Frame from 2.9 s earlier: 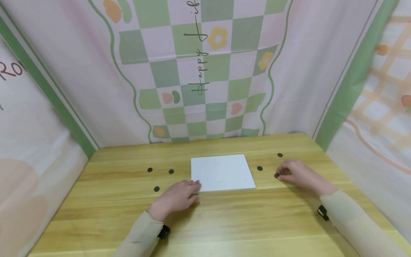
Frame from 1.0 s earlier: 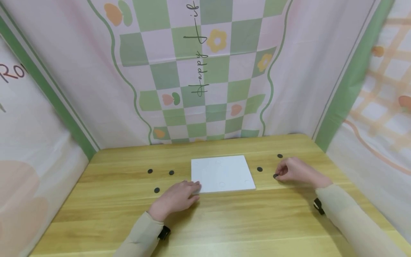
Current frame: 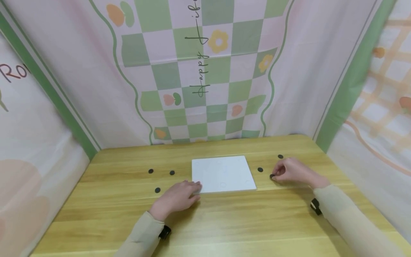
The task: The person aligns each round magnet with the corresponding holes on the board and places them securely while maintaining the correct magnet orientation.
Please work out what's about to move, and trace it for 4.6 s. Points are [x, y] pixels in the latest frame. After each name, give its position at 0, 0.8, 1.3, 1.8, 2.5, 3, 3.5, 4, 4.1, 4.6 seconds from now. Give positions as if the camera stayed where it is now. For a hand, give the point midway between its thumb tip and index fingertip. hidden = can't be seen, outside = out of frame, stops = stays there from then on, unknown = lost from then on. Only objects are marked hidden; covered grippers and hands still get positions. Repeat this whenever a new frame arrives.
black round magnet: [272, 176] [267, 175] [263, 175] [260, 176] [256, 176] [253, 177] [251, 178] [250, 179] stops
right hand: [282, 178] [277, 177] [274, 177] [270, 177] [266, 178] [263, 179] [261, 180] stops

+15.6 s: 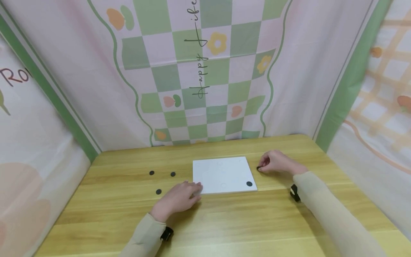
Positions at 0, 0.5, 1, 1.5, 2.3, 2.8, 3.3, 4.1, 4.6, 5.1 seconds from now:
black round magnet: [259, 168] [256, 166] [254, 165] [252, 163] [249, 162] [247, 162] [245, 160] stops
right hand: [268, 169] [265, 167] [263, 166] [262, 164] [258, 163] [256, 162] [254, 161] stops

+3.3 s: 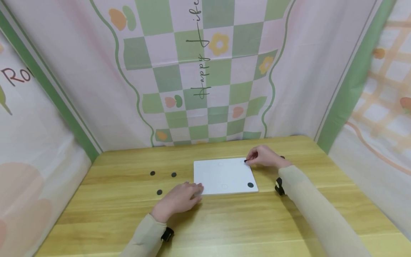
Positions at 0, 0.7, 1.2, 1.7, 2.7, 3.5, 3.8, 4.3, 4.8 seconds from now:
right hand: [255, 162] [253, 162] [252, 162] [252, 162] [252, 162] [252, 162] [255, 162] [261, 162] [266, 162]

